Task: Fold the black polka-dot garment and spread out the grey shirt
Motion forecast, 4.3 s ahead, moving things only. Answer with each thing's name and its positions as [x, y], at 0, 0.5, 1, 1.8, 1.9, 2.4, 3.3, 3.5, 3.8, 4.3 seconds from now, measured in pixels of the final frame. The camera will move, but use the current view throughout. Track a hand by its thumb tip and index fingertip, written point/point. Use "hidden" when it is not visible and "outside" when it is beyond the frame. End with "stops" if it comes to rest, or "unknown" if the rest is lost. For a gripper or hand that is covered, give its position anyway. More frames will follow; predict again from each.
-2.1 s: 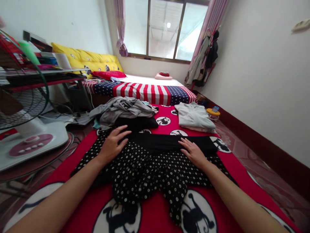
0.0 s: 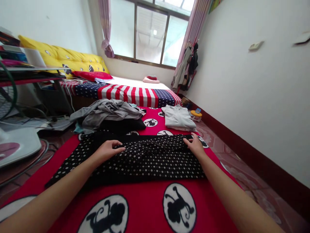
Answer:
black polka-dot garment: [138, 157] [143, 156] [144, 157] [142, 157] [144, 158] [146, 159] [139, 156] [141, 156] [137, 158] [137, 157]
left hand: [126, 149]/[123, 148] [131, 134]/[130, 130] [141, 166]/[146, 156] [103, 150]/[104, 147] [101, 151]/[103, 150] [126, 147]/[128, 138] [139, 161]/[142, 153] [137, 159]/[142, 153] [136, 159]/[141, 153] [141, 161]/[142, 153]
right hand: [184, 139]/[190, 133] [192, 134]/[190, 132] [166, 146]/[165, 138] [157, 144]/[155, 140] [134, 158]/[132, 144] [129, 166]/[128, 153] [194, 145]/[196, 139] [194, 145]/[193, 143] [196, 147]/[200, 151] [192, 149]/[200, 146]

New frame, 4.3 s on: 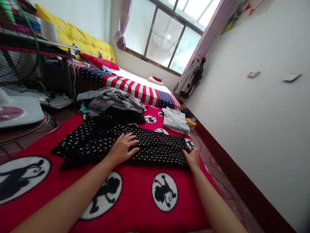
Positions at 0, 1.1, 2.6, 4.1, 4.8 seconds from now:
black polka-dot garment: [133, 146] hidden [137, 151] [139, 149] [140, 148]
left hand: [139, 148]/[140, 142] [149, 138]/[152, 131] [99, 122]/[104, 120] [133, 148]/[137, 139] [109, 148]/[115, 149]

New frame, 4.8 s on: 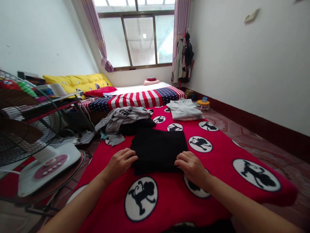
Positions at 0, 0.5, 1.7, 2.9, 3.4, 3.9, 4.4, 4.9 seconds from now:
black polka-dot garment: [159, 150] [159, 149] [158, 151] [161, 152] [185, 132] [219, 104] [176, 153] [175, 156]
left hand: [133, 159]/[139, 159] [150, 148]/[150, 150] [137, 141]/[134, 138] [130, 143]/[132, 140] [122, 144]/[122, 142] [126, 144]/[126, 141] [129, 144]/[129, 141] [157, 148]/[159, 152]
right hand: [179, 163]/[176, 166] [164, 150]/[164, 150] [164, 141]/[165, 136] [175, 144]/[179, 145] unknown

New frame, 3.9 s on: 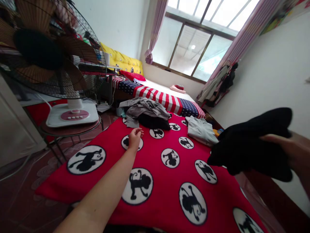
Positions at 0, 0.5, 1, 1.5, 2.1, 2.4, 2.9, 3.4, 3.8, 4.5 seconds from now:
black polka-dot garment: [252, 146] [183, 165] [183, 168] stops
left hand: [141, 132]/[142, 130] [144, 133]/[144, 131] [168, 151]/[167, 155] [166, 158]/[169, 158] [169, 159]/[170, 156] [170, 160]/[169, 158] [166, 149]/[165, 154] [168, 154]/[168, 153] [182, 169]/[185, 165] [181, 162]/[175, 152]
right hand: [251, 132]/[254, 129] [173, 192]/[167, 176] [198, 190]/[195, 185] [190, 152]/[188, 146] [184, 136]/[184, 138] [181, 141]/[183, 139] [178, 142]/[175, 141] [205, 156]/[205, 155] [196, 170]/[196, 172] [198, 183]/[197, 183]

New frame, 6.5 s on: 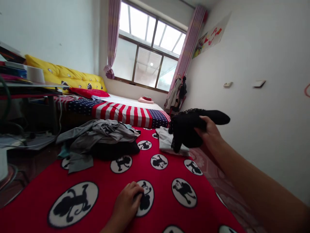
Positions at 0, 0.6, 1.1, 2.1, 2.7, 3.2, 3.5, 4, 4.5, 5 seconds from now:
black polka-dot garment: [191, 127] [174, 139] stops
left hand: [140, 195]/[145, 195] [140, 192]/[145, 194] [140, 195]/[144, 195] [129, 187]/[125, 174] [130, 186]/[127, 172] [132, 188]/[128, 174] [131, 183]/[126, 168] [131, 182]/[127, 166] [132, 183]/[128, 168] [131, 181]/[127, 165]
right hand: [199, 118]/[201, 118] [171, 151]/[172, 151] [156, 177]/[158, 168] [150, 179]/[157, 168] [151, 178]/[158, 164] [151, 178]/[159, 164] [149, 179]/[156, 168] [149, 179]/[156, 168] unknown

